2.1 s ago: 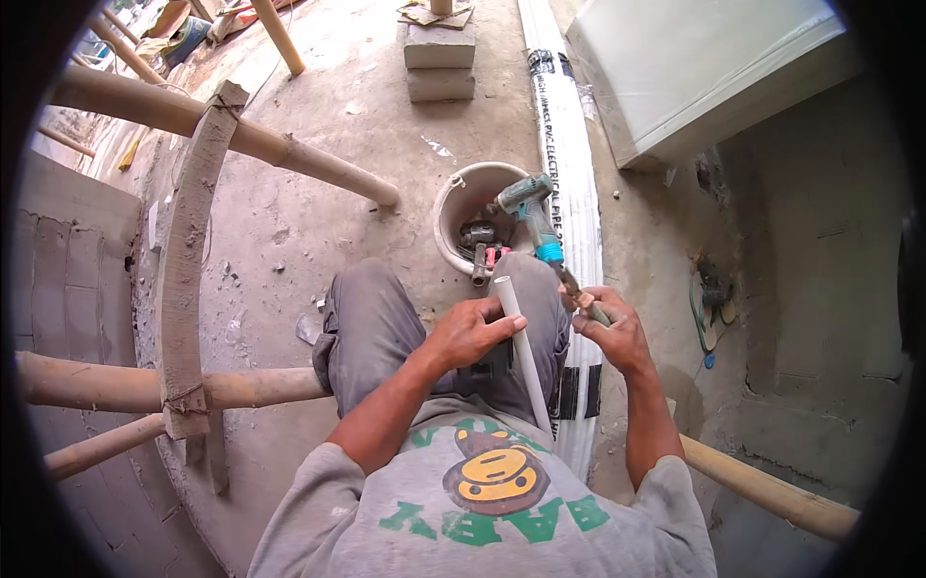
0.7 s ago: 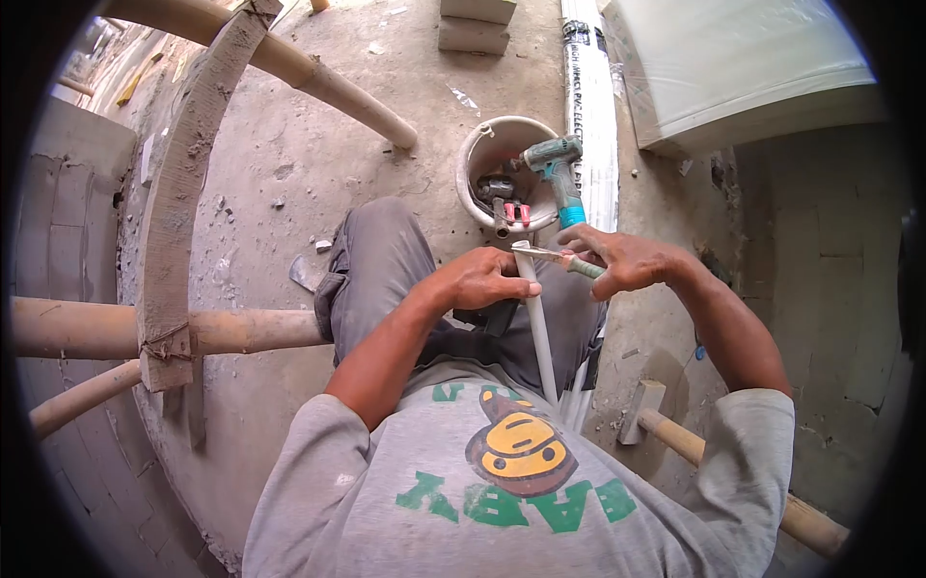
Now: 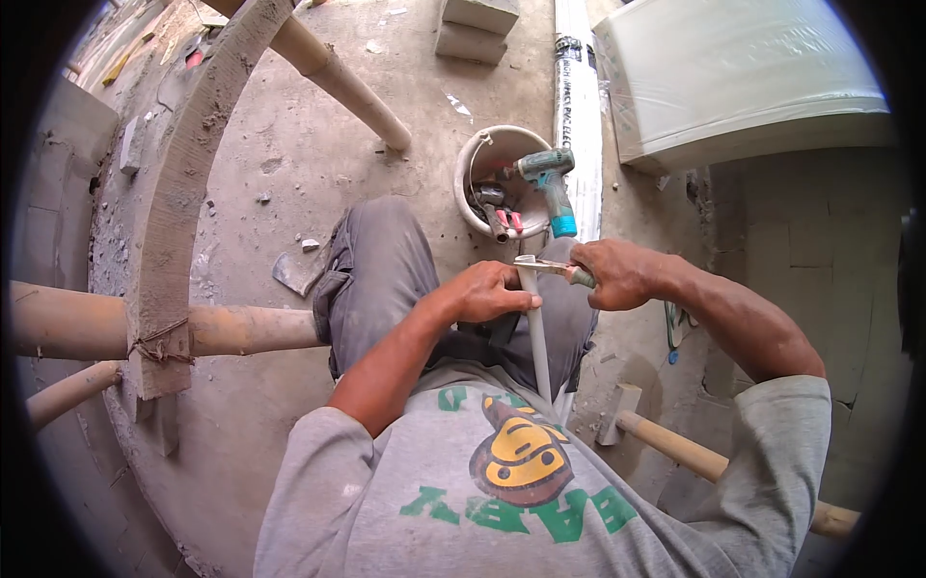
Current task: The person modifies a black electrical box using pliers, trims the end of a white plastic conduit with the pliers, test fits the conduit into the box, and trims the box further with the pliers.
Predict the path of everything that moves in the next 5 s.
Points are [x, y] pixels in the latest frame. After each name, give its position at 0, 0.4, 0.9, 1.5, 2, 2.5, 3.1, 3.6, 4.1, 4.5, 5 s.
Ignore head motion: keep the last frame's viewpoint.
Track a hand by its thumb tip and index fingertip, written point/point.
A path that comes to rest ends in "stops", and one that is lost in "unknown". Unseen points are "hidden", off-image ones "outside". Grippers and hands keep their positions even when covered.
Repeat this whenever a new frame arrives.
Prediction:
green-handled long-nose pliers: [567, 270] [564, 270] [562, 275] [620, 229] [608, 264] hidden hidden hidden hidden hidden hidden
white plastic conduit piece: [538, 334] [536, 334] [535, 337] [539, 340] [546, 336] [522, 330] [464, 297] [457, 299] [451, 303] [448, 309] [452, 322]
black electrical box: [493, 324] [490, 326] [491, 328] [500, 329] [481, 286] [468, 252] [400, 244] [390, 239] [384, 249] [379, 253] [390, 261]
left hand: [536, 305]/[526, 305] [533, 305]/[524, 304] [535, 308]/[524, 313] [540, 310]/[526, 313] [500, 242]/[494, 261] [466, 194]/[457, 219] [383, 204]/[377, 209] [382, 187]/[380, 208] [378, 203]/[364, 196] [373, 201]/[378, 215] [400, 212]/[391, 227]
right hand: [597, 295]/[586, 272] [597, 290]/[586, 272] [596, 290]/[585, 277] [631, 244]/[630, 242] [605, 259]/[604, 250] [498, 303]/[506, 301] [430, 277]/[448, 267] [422, 266]/[431, 256] [411, 270]/[426, 265] [405, 277]/[426, 278] [408, 290]/[428, 298]

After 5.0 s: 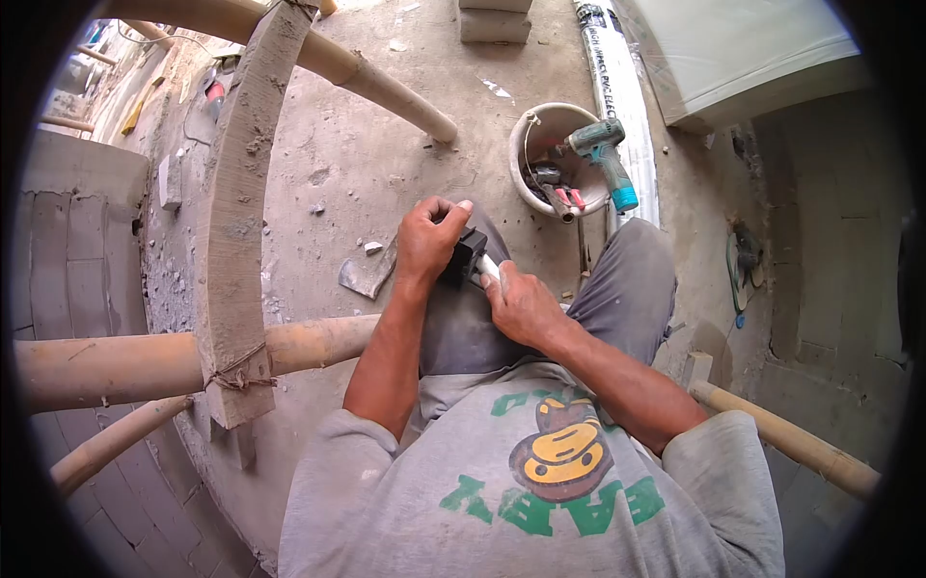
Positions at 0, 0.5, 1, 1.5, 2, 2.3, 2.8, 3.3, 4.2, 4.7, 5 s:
green-handled long-nose pliers: hidden hidden hidden hidden hidden hidden hidden hidden [676, 264] [648, 203] [564, 244]
white plastic conduit piece: [530, 308] [528, 309] [525, 309] [520, 308] [521, 304] [523, 283] [545, 325] [633, 327] stops
black electrical box: [462, 254] [457, 252] [455, 254] [451, 252] [446, 249] [431, 247] [425, 246] [465, 229] [504, 215] [439, 197] [438, 238]
left hand: [465, 205]/[458, 221] [458, 210]/[454, 224] [457, 212]/[457, 221] [452, 209]/[458, 216] [436, 209]/[444, 211] [411, 207]/[425, 209] [408, 204]/[425, 207] [432, 183]/[454, 190] [453, 162]/[473, 174] [348, 147]/[398, 144] [334, 195]/[404, 181]
right hand: [484, 281]/[504, 287] [478, 283]/[497, 282] [478, 286]/[500, 283] [472, 284]/[497, 279] [471, 279]/[493, 275] [468, 261]/[490, 260] [481, 330]/[497, 311] [665, 231]/[664, 235] [675, 282]/[668, 272] [650, 259]/[623, 240] [600, 272]/[576, 259]

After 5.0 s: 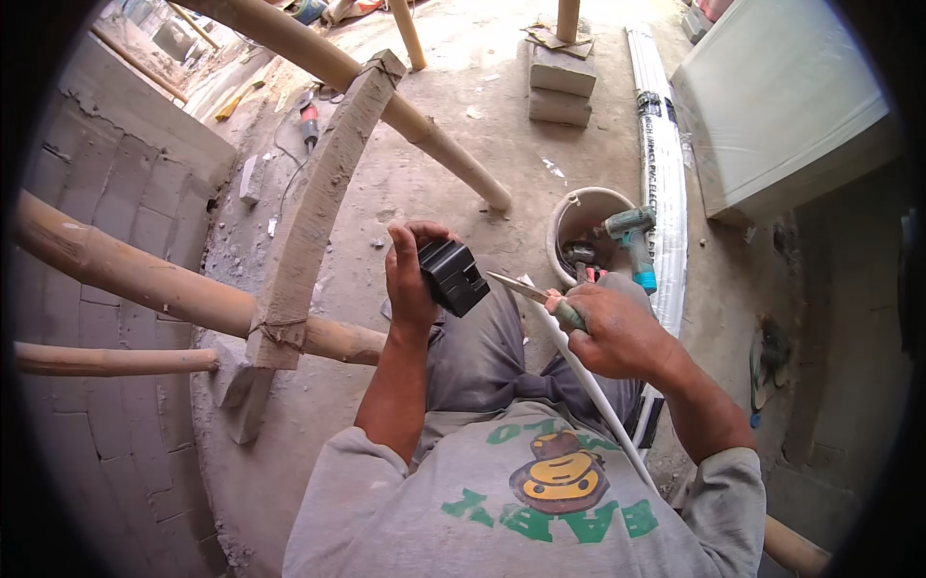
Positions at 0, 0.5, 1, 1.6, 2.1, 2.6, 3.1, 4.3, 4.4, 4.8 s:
green-handled long-nose pliers: [550, 301] [537, 296] [530, 294] [528, 301] [537, 311] [563, 295] [540, 337] [532, 355] [533, 354] [512, 357]
black electrical box: [453, 277] [475, 277] [477, 283] [457, 291] [470, 301] [443, 295] [468, 311] [479, 324] [481, 324] [458, 324]
left hand: [385, 228]/[438, 231] [458, 241]/[461, 238] [506, 249]/[465, 246] [456, 223]/[450, 250] [475, 240]/[463, 262] [405, 228]/[448, 260] [451, 238]/[483, 282] [479, 260]/[502, 307] [481, 259]/[502, 298] [440, 303]/[459, 298]
right hand: [576, 328]/[559, 315] [571, 329]/[555, 314] [556, 315]/[548, 308] [552, 316]/[547, 303] [566, 326]/[569, 320] [571, 311]/[580, 309] [550, 365]/[554, 357] [538, 381]/[540, 375] [539, 379]/[542, 373] [511, 380]/[505, 380]

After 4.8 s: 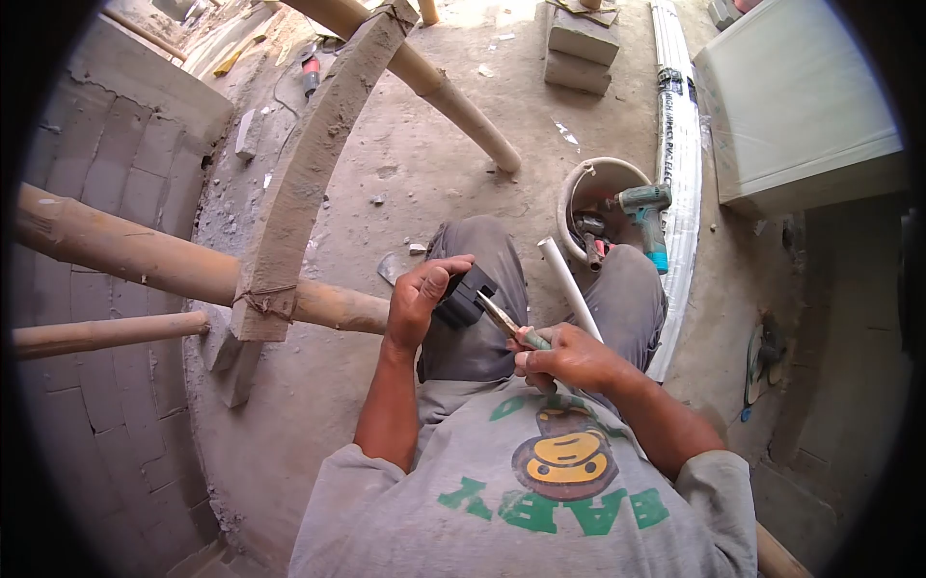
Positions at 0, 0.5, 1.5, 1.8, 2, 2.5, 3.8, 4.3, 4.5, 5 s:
green-handled long-nose pliers: [519, 334] [521, 334] [537, 306] [537, 305] [529, 312] [510, 330] [514, 342] [512, 334] [516, 344] [511, 333]
black electrical box: [463, 295] [466, 292] [464, 296] [461, 281] [454, 275] [453, 281] [481, 289] [475, 282] [477, 290] [470, 276]
left hand: [445, 272]/[465, 266] [459, 254]/[473, 269] [495, 228]/[463, 277] [443, 219]/[471, 238] [432, 267]/[454, 235] [452, 273]/[462, 244] [492, 292]/[502, 260] [487, 277]/[494, 250] [492, 284]/[501, 255] [479, 268]/[488, 244]
right hand: [517, 360]/[509, 358] [521, 364]/[522, 354] [549, 327]/[555, 321] [543, 327]/[548, 335] [529, 331]/[532, 342] [513, 344]/[502, 344] [528, 362]/[507, 358] [518, 352]/[502, 354] [522, 359]/[509, 360] [516, 348]/[500, 349]

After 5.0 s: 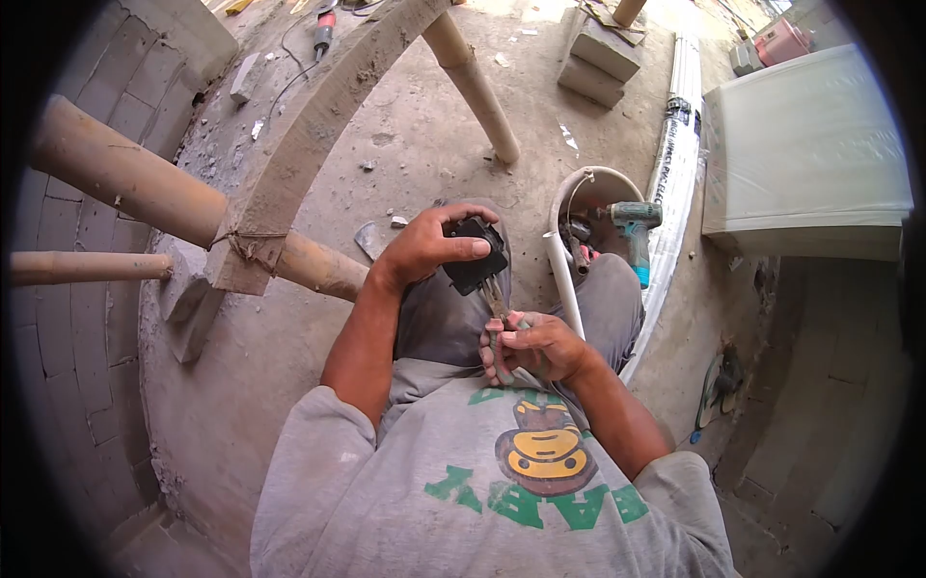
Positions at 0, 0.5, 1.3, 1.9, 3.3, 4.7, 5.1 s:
green-handled long-nose pliers: [502, 321] [503, 320] [509, 318] [516, 324] [509, 319] [534, 316] [521, 317]
left hand: [488, 249]/[495, 227] [486, 246]/[493, 218] [487, 248]/[496, 222] [482, 252]/[497, 220] [475, 244]/[484, 209] [496, 253]/[504, 225] [478, 241]/[491, 210]
right hand: [507, 337]/[488, 336] [502, 330]/[486, 330] [513, 334]/[498, 334] [519, 339]/[505, 337] [507, 344]/[497, 337] [536, 344]/[527, 340] [521, 343]/[516, 340]

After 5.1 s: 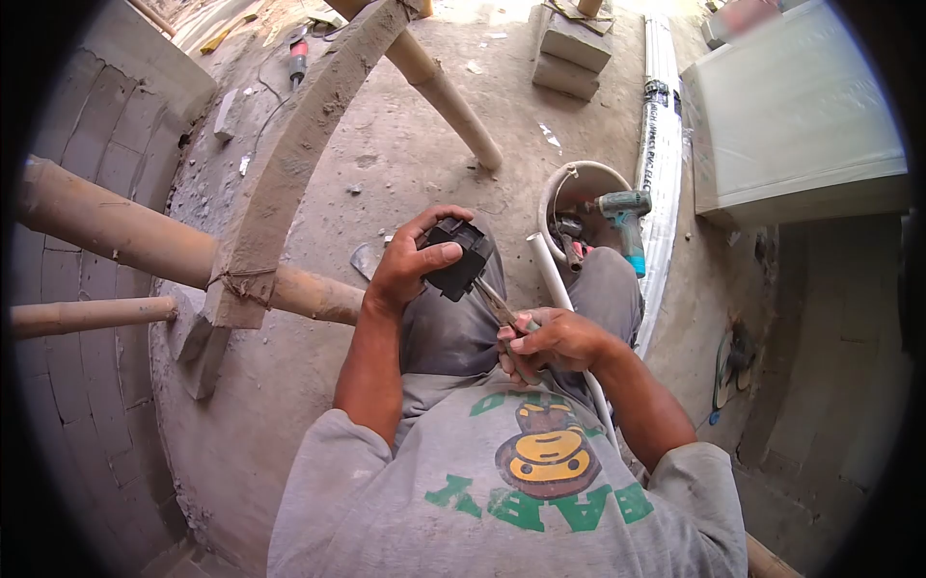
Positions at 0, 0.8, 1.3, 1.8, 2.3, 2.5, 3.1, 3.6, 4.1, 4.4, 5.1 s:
green-handled long-nose pliers: [512, 322] [522, 325] [524, 326] [521, 321] [509, 317] [526, 313] [525, 310] [516, 310] [511, 315] [528, 309] [517, 308]
black electrical box: [456, 257] [461, 275] [457, 280] [456, 269] [452, 256] [459, 273] [462, 272] [451, 257] [453, 255] [459, 267] [454, 256]
left hand: [458, 254]/[469, 220] [471, 273]/[482, 241] [468, 280]/[477, 241] [467, 263]/[473, 231] [456, 250]/[465, 222] [465, 263]/[472, 233] [473, 265]/[475, 232] [448, 248]/[458, 218] [454, 246]/[464, 216] [467, 259]/[474, 227] [449, 245]/[463, 219]
right hand: [515, 348]/[510, 345] [525, 349]/[520, 345] [539, 353]/[527, 342] [523, 343]/[517, 338] [509, 341]/[501, 337] [541, 341]/[534, 332] [540, 327]/[537, 319] [516, 334]/[517, 334] [510, 338]/[506, 333] [537, 338]/[539, 335] [518, 335]/[516, 333]

